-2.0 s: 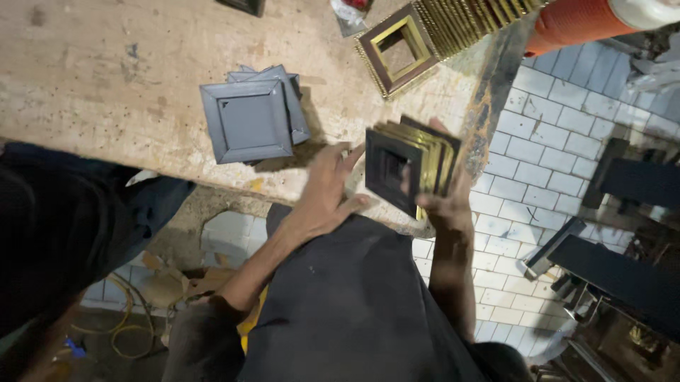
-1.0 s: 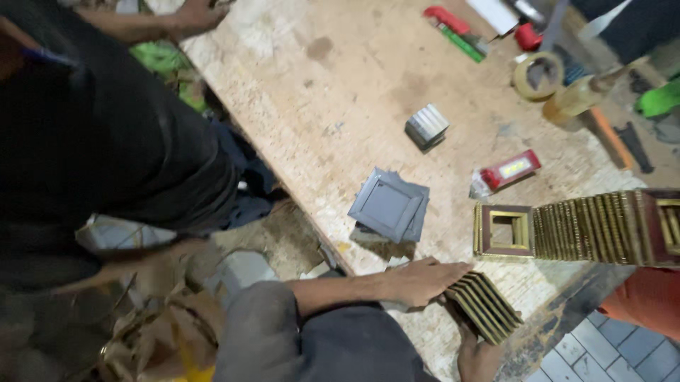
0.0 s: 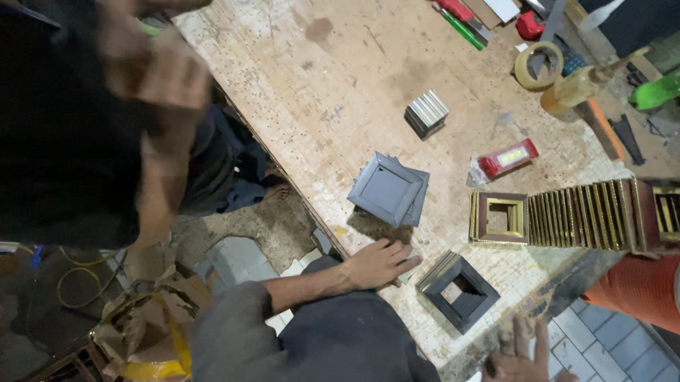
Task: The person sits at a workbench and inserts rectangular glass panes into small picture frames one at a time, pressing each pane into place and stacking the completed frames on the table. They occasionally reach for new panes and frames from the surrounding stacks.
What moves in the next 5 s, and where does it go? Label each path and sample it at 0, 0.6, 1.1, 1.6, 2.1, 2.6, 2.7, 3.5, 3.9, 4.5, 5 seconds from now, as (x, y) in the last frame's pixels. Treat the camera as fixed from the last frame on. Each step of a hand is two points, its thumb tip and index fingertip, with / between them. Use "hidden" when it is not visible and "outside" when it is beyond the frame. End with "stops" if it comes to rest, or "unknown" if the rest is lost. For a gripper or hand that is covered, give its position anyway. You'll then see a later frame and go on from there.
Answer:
small square picture frame with grey back: (463, 294) (463, 294) (463, 294) (463, 294) (463, 294) (463, 294) (463, 294) (417, 240) (386, 194) stops
small stack of glass panes: hidden hidden (426, 287) (409, 270) (414, 289) (410, 284) (407, 281) hidden hidden (409, 279) hidden
square glass pane: hidden hidden (430, 286) (486, 327) (455, 303) (464, 304) (464, 304) (417, 240) (386, 194) stops
square glass pane: hidden hidden hidden hidden hidden hidden hidden hidden hidden (429, 292) (460, 301)
left hand: (399, 287)/(422, 257) (421, 266)/(440, 262) (431, 293)/(443, 272) (422, 285)/(432, 265) (420, 306)/(441, 281) (418, 299)/(434, 273) (416, 294)/(431, 269) (393, 284)/(405, 261) (396, 276)/(406, 253) (416, 292)/(431, 275) (421, 301)/(439, 283)
right hand: (566, 364)/(544, 321) (498, 337)/(518, 321) (414, 311)/(450, 281) (461, 341)/(503, 326) (434, 320)/(461, 301) outside (467, 355)/(525, 335) (396, 274)/(420, 252) (361, 239)/(394, 176) (410, 314)/(435, 281) (447, 324)/(461, 305)

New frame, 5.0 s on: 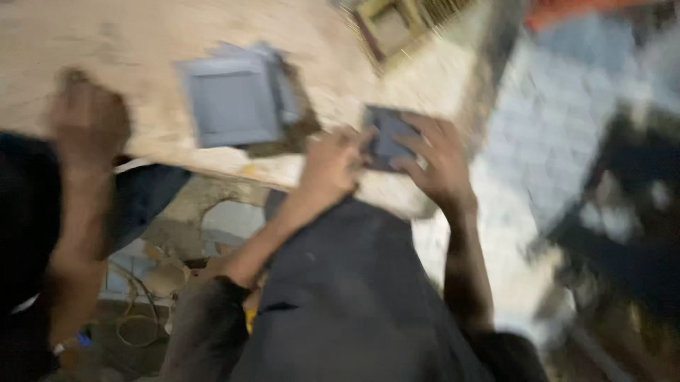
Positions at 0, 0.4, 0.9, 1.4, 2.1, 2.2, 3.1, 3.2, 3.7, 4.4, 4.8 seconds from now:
small square picture frame with grey back: (395, 138) (395, 138) (395, 138) (427, 105) (223, 96) (223, 96) (223, 96) (223, 96) (223, 96) hidden hidden
small square picture frame with grey back: hidden hidden hidden (394, 137) (394, 137) (394, 137) (394, 137) (394, 137) (421, 127) (226, 87) (226, 87)
small stack of glass panes: hidden hidden hidden (322, 137) (338, 159) (331, 153) (358, 163) (359, 163) (342, 154) (340, 155) hidden
square glass pane: (393, 138) (393, 127) (390, 131) (423, 106) (223, 96) (223, 96) (223, 96) (223, 96) (223, 96) hidden hidden
square glass pane: hidden hidden hidden hidden (339, 157) (333, 152) (396, 143) (396, 143) (420, 127) (226, 87) (226, 87)
square glass pane: hidden hidden hidden hidden hidden hidden hidden hidden hidden (340, 156) (407, 143)
left hand: (364, 161)/(368, 133) (372, 152)/(378, 121) (372, 151)/(379, 120) (335, 133)/(335, 127) (333, 154)/(349, 129) (330, 157)/(340, 125) (371, 173)/(375, 139) (370, 172)/(375, 138) (359, 156)/(357, 127) (341, 148)/(343, 131) (366, 151)/(355, 132)
right hand: (398, 164)/(398, 139) (399, 136)/(396, 126) (387, 156)/(396, 137) (395, 154)/(413, 118) (329, 163)/(328, 121) (357, 175)/(362, 132) (387, 160)/(390, 152) (383, 170)/(388, 156) (405, 164)/(414, 146) (312, 173)/(309, 124) (386, 170)/(404, 121)

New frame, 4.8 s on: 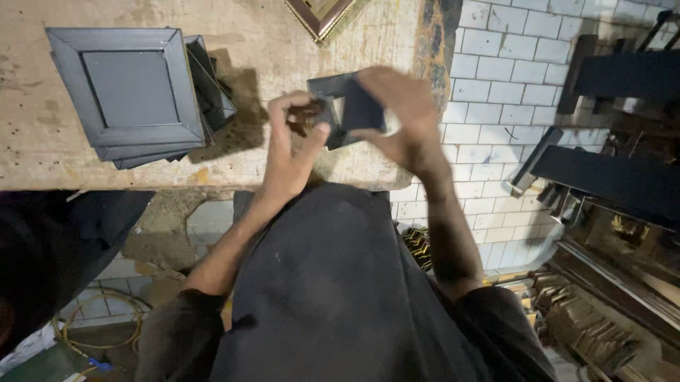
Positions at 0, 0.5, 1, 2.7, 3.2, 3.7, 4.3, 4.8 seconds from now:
small square picture frame with grey back: (342, 108) (342, 108) (339, 106) (118, 71) stops
thick stack of glass panes: hidden hidden hidden hidden outside (198, 36) (289, 151) (279, 156)
square glass pane: (363, 107) (346, 109) (343, 104) (119, 71) stops
left hand: (323, 125)/(308, 106) (340, 153)/(321, 97) (338, 150)/(315, 97) unknown
right hand: (349, 140)/(356, 84) (355, 124)/(351, 101) (361, 135)/(345, 113) (347, 154)/(356, 114) (369, 127)/(378, 107) (373, 122)/(379, 106) (336, 178)/(334, 131) (327, 169)/(327, 126)

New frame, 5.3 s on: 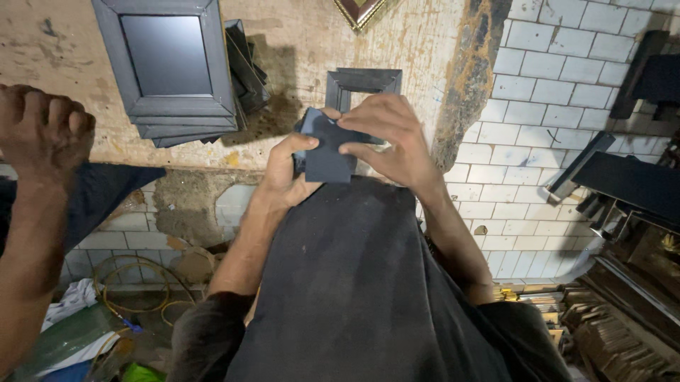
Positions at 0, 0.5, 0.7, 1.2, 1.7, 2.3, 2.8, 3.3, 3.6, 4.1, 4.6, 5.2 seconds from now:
small square picture frame with grey back: (364, 102) (364, 102) (364, 102) (364, 102) (364, 102) (428, 75) (421, 73) (421, 73) (421, 73) (421, 73) (421, 73) (412, 70)
small square picture frame with grey back: hidden hidden hidden hidden hidden (352, 110) (352, 110) (352, 110) (352, 110) (352, 110) (336, 123) (412, 67)
thick stack of glass panes: (310, 146) (313, 136) (313, 146) (318, 139) (327, 140) (304, 141) (314, 140) (308, 137) (307, 135) (309, 134) (300, 149) (341, 129)
square glass pane: (330, 152) (338, 151) (350, 153) (358, 109) (361, 104) (429, 76) (421, 74) (421, 74) (421, 74) (421, 74) (421, 74) hidden
square glass pane: hidden hidden hidden hidden hidden (308, 141) (342, 141) (349, 113) (348, 113) (348, 111) (338, 123) (410, 68)
left hand: (313, 139)/(334, 117) (328, 135)/(332, 108) (325, 146)/(329, 116) (338, 149)/(327, 112) (338, 156)/(336, 114) (299, 137)/(310, 109) (334, 149)/(328, 120) (325, 155)/(319, 110) (324, 155)/(319, 111) (324, 152)/(317, 109) (320, 154)/(309, 119) (357, 146)/(357, 115)
right hand: (343, 152)/(345, 125) (340, 180)/(333, 127) (351, 186)/(346, 123) (353, 142)/(353, 107) (355, 150)/(353, 126) (412, 116)/(420, 88) (354, 161)/(350, 127) (353, 141)/(346, 124) (348, 146)/(340, 117) (346, 135)/(335, 117) (346, 159)/(332, 132) (402, 107)/(409, 66)

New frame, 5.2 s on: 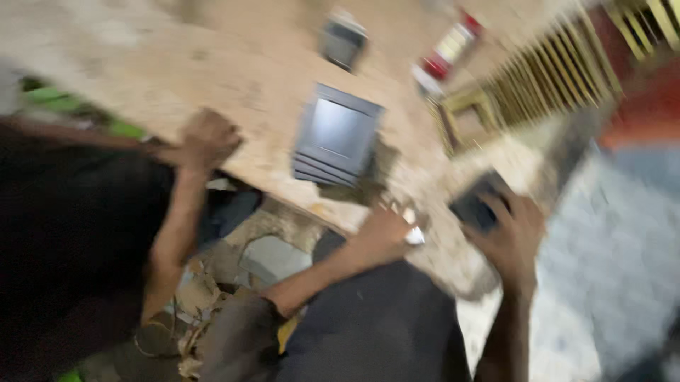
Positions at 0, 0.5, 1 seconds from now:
small square picture frame with grey back: (483, 204) (479, 179) (324, 128)
small square picture frame with grey back: (481, 202) (481, 180) (323, 124)
thick stack of glass panes: (408, 226) (390, 207) (392, 232)
square glass pane: (481, 202) (479, 179) (325, 123)
left hand: (416, 244)/(425, 220) (399, 233)/(409, 204) (397, 233)/(408, 206)
right hand: (465, 229)/(481, 200) (454, 212)/(477, 177) (319, 170)/(313, 121)

